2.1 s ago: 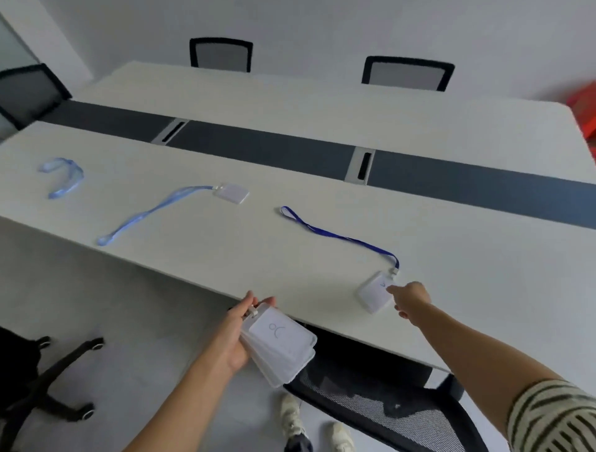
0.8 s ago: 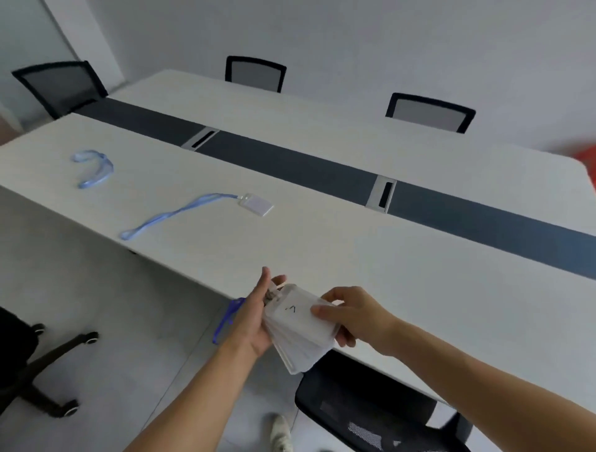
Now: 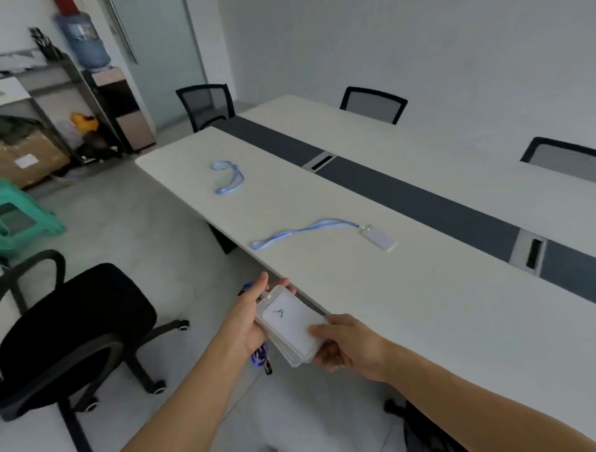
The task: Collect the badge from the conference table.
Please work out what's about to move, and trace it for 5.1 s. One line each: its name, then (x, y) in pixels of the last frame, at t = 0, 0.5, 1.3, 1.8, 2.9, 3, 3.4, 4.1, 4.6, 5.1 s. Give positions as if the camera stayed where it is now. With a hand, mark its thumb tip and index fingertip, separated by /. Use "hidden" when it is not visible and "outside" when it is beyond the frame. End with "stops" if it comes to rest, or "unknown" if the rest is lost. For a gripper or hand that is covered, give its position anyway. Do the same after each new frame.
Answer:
stack of clear badge holders with lanyards: (290, 330) (264, 264) (272, 213) (227, 199) (165, 165) (164, 165) (151, 164) (105, 158) (60, 145) (40, 124)
badge with dark blue lanyard: (292, 321) (265, 260) (272, 213) (231, 197) hidden hidden hidden hidden hidden hidden
badge with light blue lanyard: (380, 239) (380, 239) (380, 238) (257, 159) (165, 162) (164, 162) (152, 162) (105, 155) hidden hidden
clear badge with light blue lanyard: (222, 181) (222, 181) (222, 181) (222, 181) (222, 181) (222, 181) (219, 184) (102, 114) (57, 134) (39, 120)
left hand: (272, 274)/(281, 288) (250, 224)/(249, 235) (266, 185)/(265, 192) (224, 170)/(227, 179) (156, 149)/(154, 151) (156, 149)/(155, 152) (142, 147)/(147, 153) (91, 147)/(90, 147) (36, 134)/(40, 131) (20, 121)/(21, 118)
right hand: (308, 329)/(307, 337) (340, 253)/(343, 264) (370, 243)/(390, 240) (265, 154)/(264, 153) (216, 171)/(221, 170) (218, 175)/(224, 168) (217, 184)/(231, 173) (109, 108)/(115, 114) (66, 129)/(73, 128) (42, 114)/(50, 117)

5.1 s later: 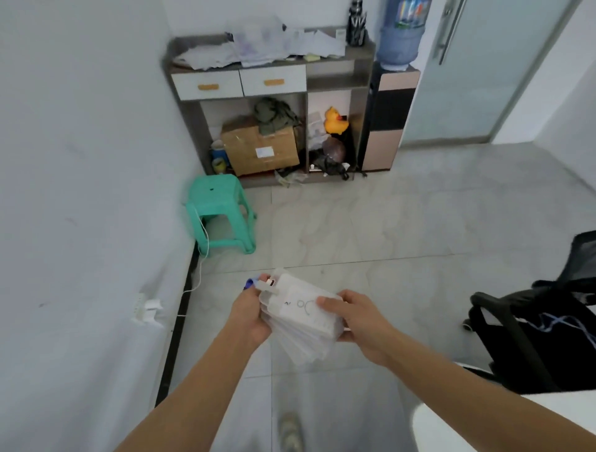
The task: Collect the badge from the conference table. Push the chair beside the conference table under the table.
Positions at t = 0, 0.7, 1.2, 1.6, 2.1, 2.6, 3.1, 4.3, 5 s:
stack of clear badge holders with lanyards: (302, 319) (259, 163) (263, 109) (259, 75) (274, 20) outside (264, 35) (265, 45) hidden
clear badge with light blue lanyard: (304, 305) (260, 159) (264, 104) (259, 73) (275, 18) outside hidden hidden hidden
clear plastic storage box: (259, 40) (259, 40) (259, 40) (259, 40) (259, 40) (259, 40) (259, 40) (255, 28) (269, 6)
left hand: (272, 280)/(276, 282) (233, 126)/(243, 135) (247, 87)/(249, 90) (234, 58)/(235, 60) outside outside (244, 35)/(243, 34) (233, 27)/(234, 20) (323, 6)/(325, 9)
right hand: (317, 300)/(327, 306) (267, 158)/(277, 161) (266, 100)/(267, 106) (257, 64)/(258, 70) (274, 10)/(274, 18) outside (265, 29)/(267, 32) (280, 23)/(281, 18) (342, 31)/(345, 34)

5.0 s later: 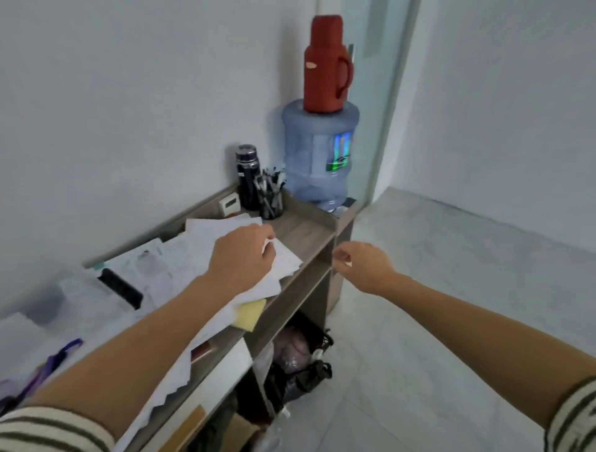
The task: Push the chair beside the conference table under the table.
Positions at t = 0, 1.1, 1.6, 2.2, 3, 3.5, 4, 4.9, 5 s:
left hand: (269, 238)/(270, 236) outside outside outside outside outside outside outside outside
right hand: (334, 262)/(334, 258) outside outside outside outside outside outside outside outside

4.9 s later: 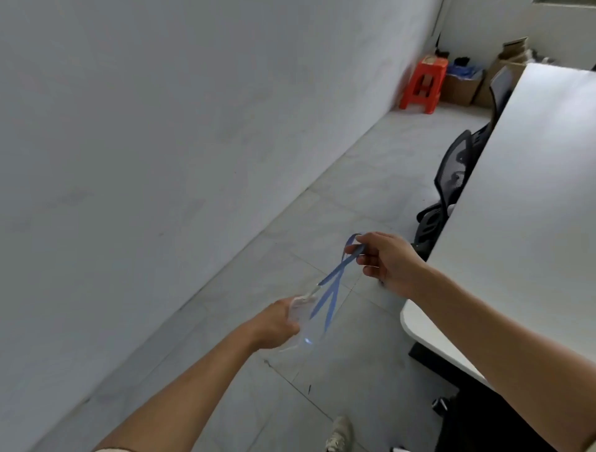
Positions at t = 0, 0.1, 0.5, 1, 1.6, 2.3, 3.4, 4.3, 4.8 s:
clear badge with pale blue lanyard: (300, 322) (304, 293) (290, 225) (318, 151) (355, 120) (374, 105) (408, 103) (416, 67) (420, 52)
black mesh office chair: (449, 186) (449, 186) (449, 186) (449, 186) (440, 190) (414, 193) (434, 230) (445, 240) (445, 240)
left hand: (296, 324)/(316, 300) (297, 304)/(319, 290) (303, 189)/(316, 207) (328, 138)/(332, 136) (369, 105)/(363, 105) (392, 92)/(388, 97) (429, 90)/(424, 96) (432, 55)/(427, 53) (433, 42)/(427, 39)
right hand: (356, 241)/(352, 243) (361, 219)/(358, 221) (362, 185)/(360, 185) (390, 163)/(399, 167) (430, 164)/(448, 170) (393, 157)/(404, 156) (439, 165)/(445, 165) (448, 92)/(457, 96) (460, 75)/(466, 79)

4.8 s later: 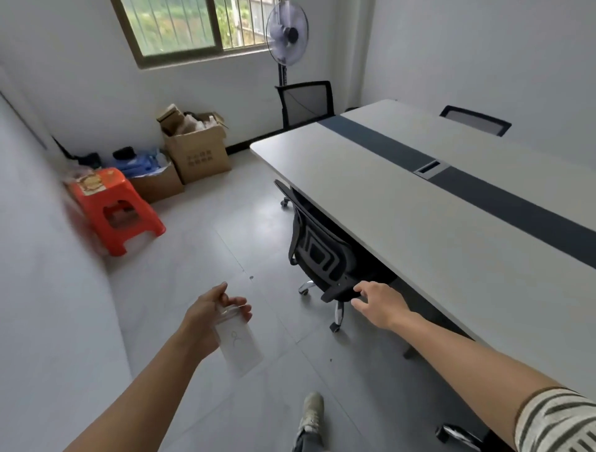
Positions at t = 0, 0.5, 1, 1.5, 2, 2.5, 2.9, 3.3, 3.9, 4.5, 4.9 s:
clear badge with pale blue lanyard: (237, 342) (215, 242) (199, 189) (210, 189) (218, 196) (228, 195) (249, 182) (240, 177) (189, 142) (190, 110) (204, 91)
black mesh office chair: (321, 247) (313, 241) (313, 245) (301, 258) (291, 264) (311, 251) (318, 238) (315, 229) (288, 190) stops
left hand: (228, 286)/(224, 305) (215, 210)/(214, 214) (213, 167)/(207, 169) (228, 171)/(221, 172) (238, 181)/(233, 182) (247, 179)/(242, 181) (266, 167)/(262, 169) (256, 163)/(253, 164) (201, 126)/(198, 127) (196, 97)/(194, 97) (210, 80)/(208, 81)
right hand: (352, 297)/(354, 286) (313, 226)/(317, 219) (306, 222)/(312, 217) (274, 242)/(280, 238) (266, 253)/(271, 249) (297, 238)/(301, 233) (312, 227)/(314, 225) (308, 221)/(313, 219) (251, 150)/(257, 152) (249, 121)/(253, 124) (259, 101)/(263, 104)

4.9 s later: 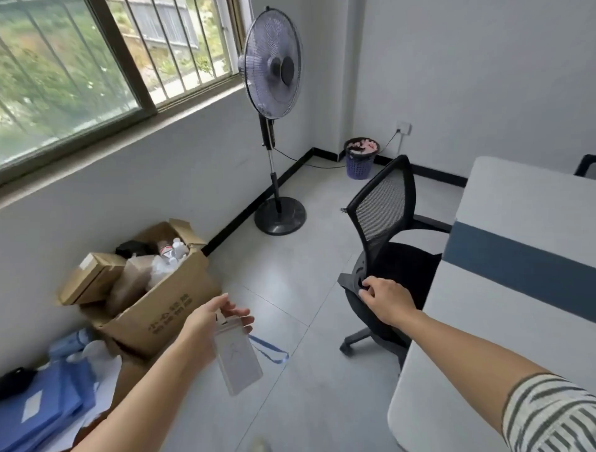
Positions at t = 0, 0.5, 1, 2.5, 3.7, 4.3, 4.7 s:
clear badge with pale blue lanyard: (237, 357) (235, 217) (277, 167) (358, 145) (424, 95) (486, 88) (535, 84)
black mesh office chair: (391, 247) (372, 238) (378, 231) (376, 210) (412, 159) hidden hidden
left hand: (231, 298)/(234, 311) (245, 185)/(242, 190) (291, 147)/(288, 150) (382, 135)/(378, 137) (445, 84)/(441, 83) (508, 78)/(505, 78) (559, 77)/(554, 76)
right hand: (361, 288)/(363, 285) (351, 206)/(359, 206) (366, 187)/(379, 193) (368, 190)/(373, 201) (462, 127)/(462, 139) (530, 122)/(529, 134) (570, 124)/(565, 134)

